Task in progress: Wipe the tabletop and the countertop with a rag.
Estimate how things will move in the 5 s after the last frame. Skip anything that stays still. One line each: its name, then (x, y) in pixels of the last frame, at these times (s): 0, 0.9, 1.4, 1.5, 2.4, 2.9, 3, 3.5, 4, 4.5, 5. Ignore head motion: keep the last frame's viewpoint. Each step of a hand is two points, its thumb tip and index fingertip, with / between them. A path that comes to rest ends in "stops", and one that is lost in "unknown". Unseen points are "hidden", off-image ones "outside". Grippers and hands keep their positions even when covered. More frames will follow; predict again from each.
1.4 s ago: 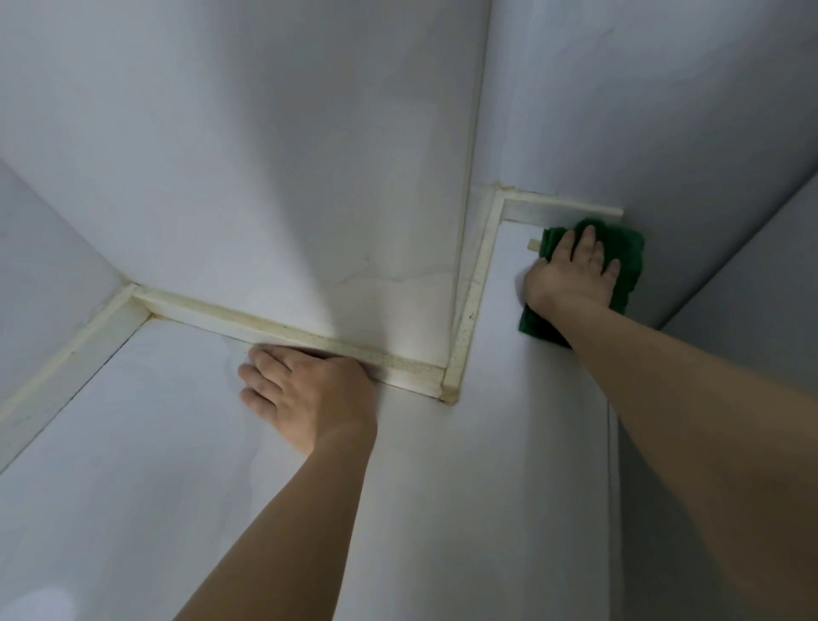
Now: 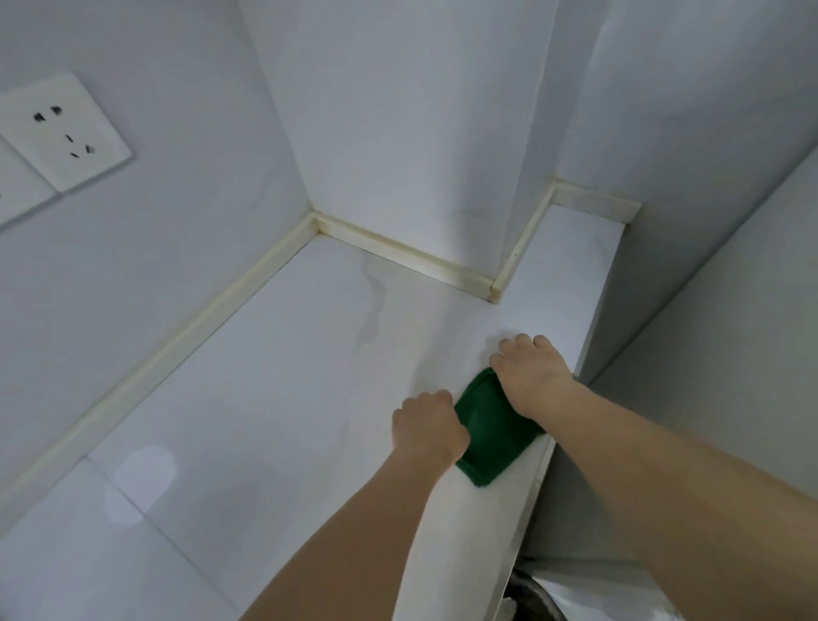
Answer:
green rag: (496, 426) outside hidden hidden hidden hidden hidden hidden hidden hidden hidden
left hand: (446, 422)/(446, 418) outside unknown
right hand: (517, 388)/(494, 355) outside unknown

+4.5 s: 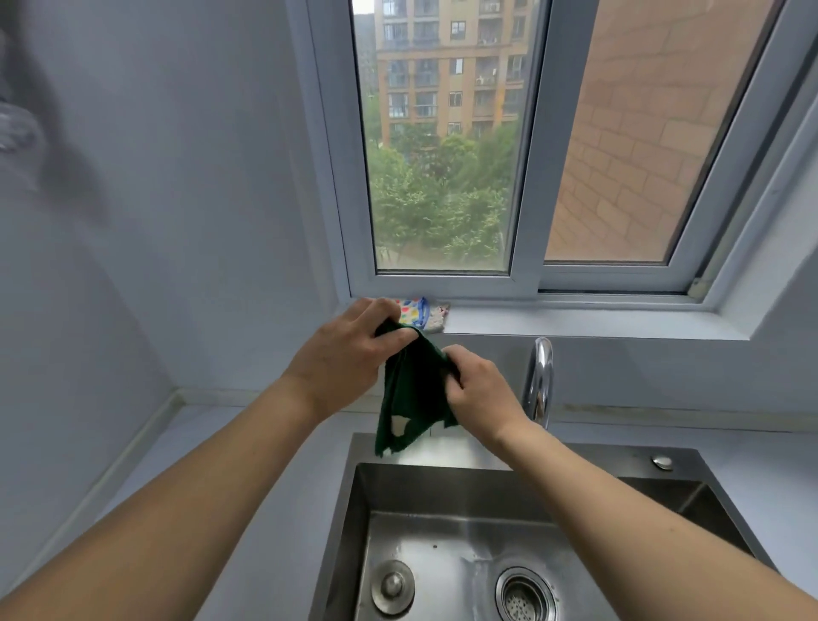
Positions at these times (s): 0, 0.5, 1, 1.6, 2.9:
green rag: (414, 388) (418, 383) (417, 386) (382, 343) (407, 304)
left hand: (374, 351)/(406, 337) (403, 333)/(412, 326) (374, 341)/(391, 335) (368, 290)/(366, 304) (362, 320)/(368, 321)
right hand: (443, 370)/(438, 373) (405, 394)/(430, 355) (449, 373)/(448, 381) (396, 365)/(418, 339) (449, 323)/(440, 318)

